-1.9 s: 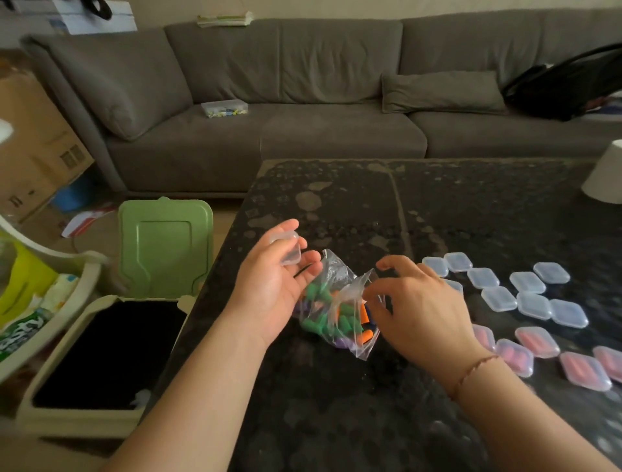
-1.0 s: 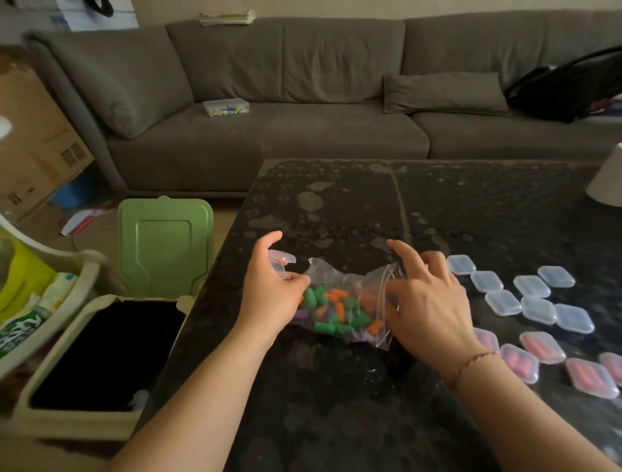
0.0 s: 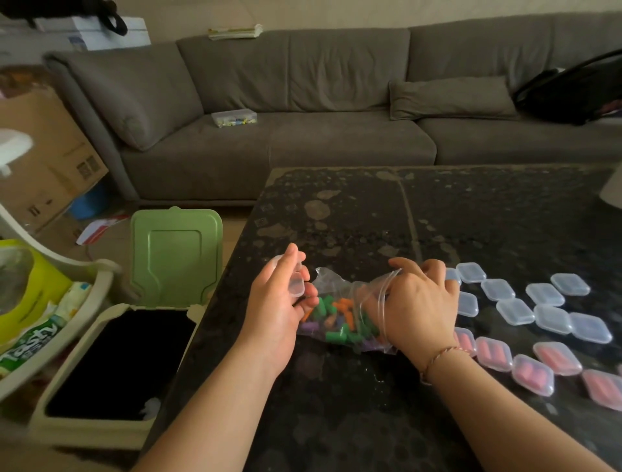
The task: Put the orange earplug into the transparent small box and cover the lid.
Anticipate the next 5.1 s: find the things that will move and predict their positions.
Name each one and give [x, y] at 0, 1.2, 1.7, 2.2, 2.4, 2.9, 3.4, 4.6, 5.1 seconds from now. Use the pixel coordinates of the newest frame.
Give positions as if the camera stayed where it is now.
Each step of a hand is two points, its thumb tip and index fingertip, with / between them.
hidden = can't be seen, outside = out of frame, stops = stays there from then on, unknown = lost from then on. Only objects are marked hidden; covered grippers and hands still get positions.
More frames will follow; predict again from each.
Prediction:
clear zip bag of earplugs: [348, 313] [355, 338] [355, 338] [336, 309] [328, 310] [325, 310] [331, 313] [341, 315] [310, 300]
small transparent box: [294, 277] [333, 263] [291, 267] [273, 266] [278, 271] [281, 272] [287, 276] [287, 276] [305, 271]
left hand: [297, 246]/[309, 255] [319, 254]/[353, 246] [276, 246]/[303, 240] [262, 243]/[289, 250] [268, 248]/[297, 257] [274, 251]/[300, 262] [281, 255]/[305, 264] [280, 255]/[305, 263] [283, 257]/[318, 247]
right hand: [376, 301]/[382, 285] [326, 277]/[338, 292] [399, 319]/[402, 327] [342, 317]/[345, 310] [340, 320]/[338, 318] [336, 316]/[334, 306] [325, 322]/[325, 306] [333, 323]/[333, 311] [381, 253]/[378, 248]

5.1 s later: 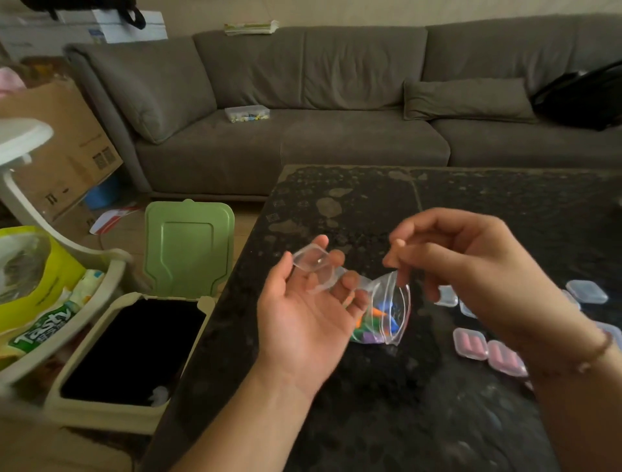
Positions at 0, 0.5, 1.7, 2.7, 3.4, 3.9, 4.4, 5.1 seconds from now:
clear zip bag of earplugs: [379, 313] [379, 313] [379, 313] [379, 313] [379, 313] [379, 313] [379, 313] [359, 309]
small transparent box: [319, 267] [336, 274] [407, 296] outside outside outside outside hidden
small transparent box: [612, 334] [612, 334] [612, 334] [617, 335] [494, 256] [374, 278] [322, 271] [310, 274]
left hand: [298, 251]/[333, 243] [320, 260]/[358, 253] [427, 315]/[422, 258] [615, 339]/outside [488, 256]/[485, 231] [362, 272]/[368, 258] [325, 251]/[341, 242] [318, 251]/[327, 252]
right hand: [397, 251]/[395, 246] [335, 283]/[346, 278] [413, 294]/[409, 276] outside [507, 268]/[499, 267] [397, 281]/[389, 286] [438, 261]/[427, 267] [374, 304]/[370, 300]

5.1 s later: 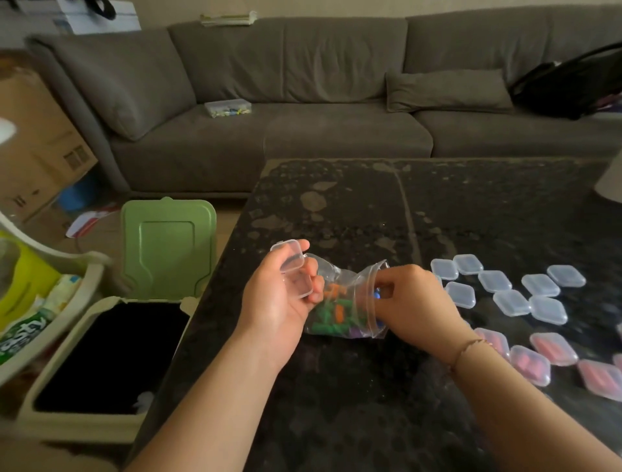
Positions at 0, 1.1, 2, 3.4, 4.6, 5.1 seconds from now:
clear zip bag of earplugs: [345, 303] [356, 311] [349, 308] [367, 314] stops
small transparent box: [294, 270] [313, 260] [293, 253] [338, 280] outside [619, 324]
orange earplug: hidden [315, 277] [297, 271] [342, 287] hidden hidden
left hand: [301, 245]/[311, 246] [306, 230]/[328, 227] [272, 227]/[303, 221] [327, 250]/[345, 236] [363, 279]/[370, 249] [363, 279]/[373, 255]
right hand: [360, 297]/[356, 294] [369, 234]/[371, 245] [360, 310]/[363, 308] [343, 289]/[339, 269] [588, 315]/[599, 321] [539, 321]/[552, 307]

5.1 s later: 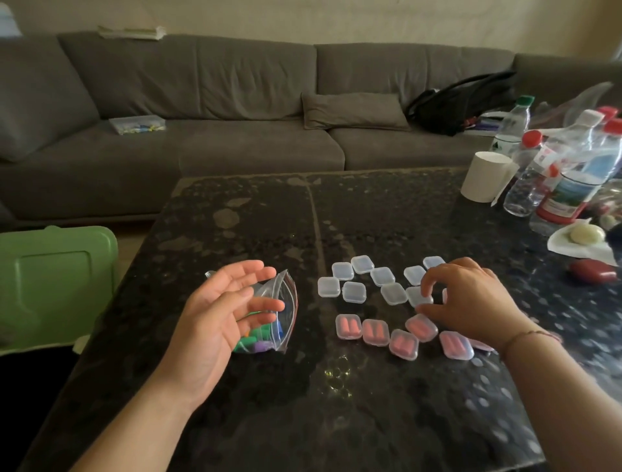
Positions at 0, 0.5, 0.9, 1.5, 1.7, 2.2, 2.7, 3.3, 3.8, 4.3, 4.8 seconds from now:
clear zip bag of earplugs: [267, 319] [267, 319] [267, 319] [267, 319] [267, 319] [267, 319] [230, 317] [227, 318] [247, 318] stops
small transparent box: [419, 297] [284, 297] [265, 287] [262, 284] [264, 284] [213, 288] [160, 287] [159, 285] [208, 284] [215, 289] [204, 292]
orange earplug: hidden hidden hidden hidden hidden hidden hidden hidden [292, 266] [213, 306] [208, 310]
left hand: [250, 290]/[263, 266] [281, 296]/[297, 288] [268, 293]/[272, 268] [262, 295]/[262, 270] [266, 292]/[262, 269] [226, 280]/[240, 257] [158, 265]/[185, 260] [150, 265]/[182, 259] [208, 261]/[224, 254] [215, 263]/[242, 257] [198, 271]/[219, 262]
right hand: [411, 305]/[419, 292] [281, 314]/[300, 298] [263, 305]/[271, 271] [276, 291]/[284, 289] [276, 294]/[282, 291] [290, 269]/[283, 261] [238, 324]/[239, 310] [240, 329]/[249, 314] [294, 262]/[295, 263] [218, 318]/[213, 309] [298, 267]/[293, 279]

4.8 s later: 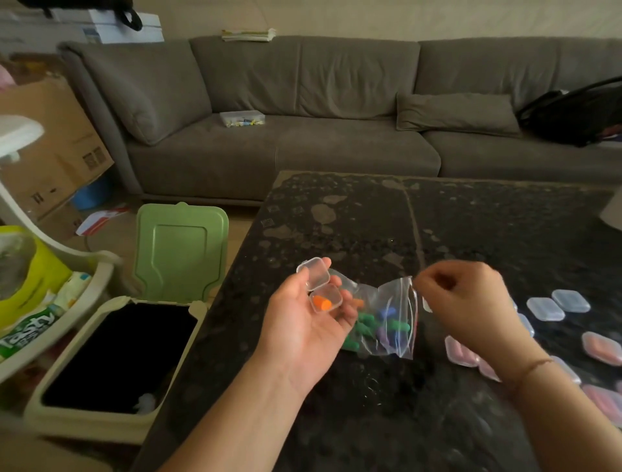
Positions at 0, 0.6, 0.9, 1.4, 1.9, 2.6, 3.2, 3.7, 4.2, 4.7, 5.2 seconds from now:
clear zip bag of earplugs: [379, 319] [361, 318] [361, 318] [365, 318] [364, 319] [369, 324] stops
small transparent box: [320, 285] [304, 279] [314, 284] [320, 282] [323, 282] [318, 288] [325, 285] [339, 297] [334, 302] [343, 304] [502, 277]
orange earplug: [323, 304] [309, 301] [314, 304] [320, 307] [321, 306] [321, 305] [327, 301] [330, 307] [329, 312] [400, 321] [474, 330]
orange earplug: hidden hidden hidden hidden hidden [346, 270] [338, 284] [342, 302] hidden hidden hidden
left hand: [320, 264]/[336, 259] [327, 298]/[325, 262] [334, 284]/[336, 257] [337, 294]/[339, 258] [339, 303]/[344, 258] [300, 268]/[325, 255] [315, 268]/[341, 253] [334, 289]/[351, 264] [340, 296]/[354, 257] [354, 304]/[344, 246] [343, 280]/[347, 252]
right hand: [416, 276]/[411, 289] [371, 298]/[372, 298] [367, 304]/[373, 297] [367, 295]/[371, 300] [370, 302]/[377, 294] [345, 274]/[357, 287] [329, 292]/[338, 290] [364, 274]/[356, 271] [367, 299]/[349, 311] [331, 332]/[353, 314] [492, 271]/[496, 266]

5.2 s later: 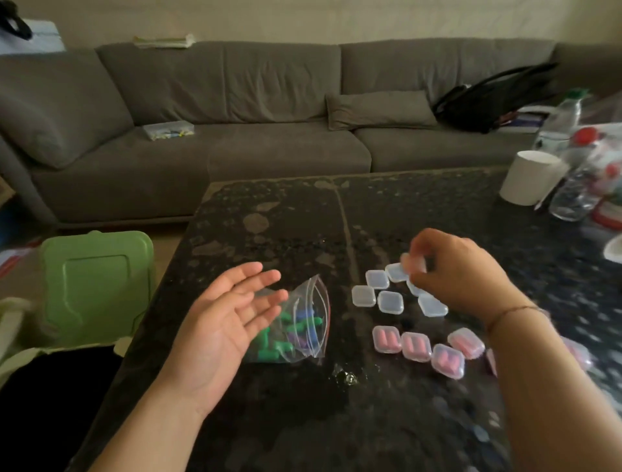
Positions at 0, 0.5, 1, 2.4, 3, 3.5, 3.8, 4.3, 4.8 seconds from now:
clear zip bag of earplugs: [290, 326] [290, 326] [290, 326] [290, 326] [290, 326] [265, 325] [261, 324] stops
small transparent box: [413, 264] [460, 311] stops
small transparent box: [363, 296] [363, 296] [362, 296] [266, 294] [270, 304] [178, 293] [202, 296] [212, 301] [205, 298]
orange earplug: [395, 317] [459, 314] stops
left hand: [256, 294]/[263, 264] [221, 306]/[216, 309] [231, 305]/[234, 314] [261, 295]/[275, 274] [291, 317]/[281, 271] [202, 286]/[202, 282] [239, 304]/[222, 286] [249, 311]/[236, 291] [236, 296]/[227, 284]
right hand: [403, 259]/[407, 254] [451, 297]/[445, 283] [346, 299]/[344, 269] [274, 296]/[273, 291] [280, 292]/[283, 289] [289, 316]/[290, 314] [278, 317]/[270, 308] [262, 322]/[264, 310] [268, 314]/[280, 318]

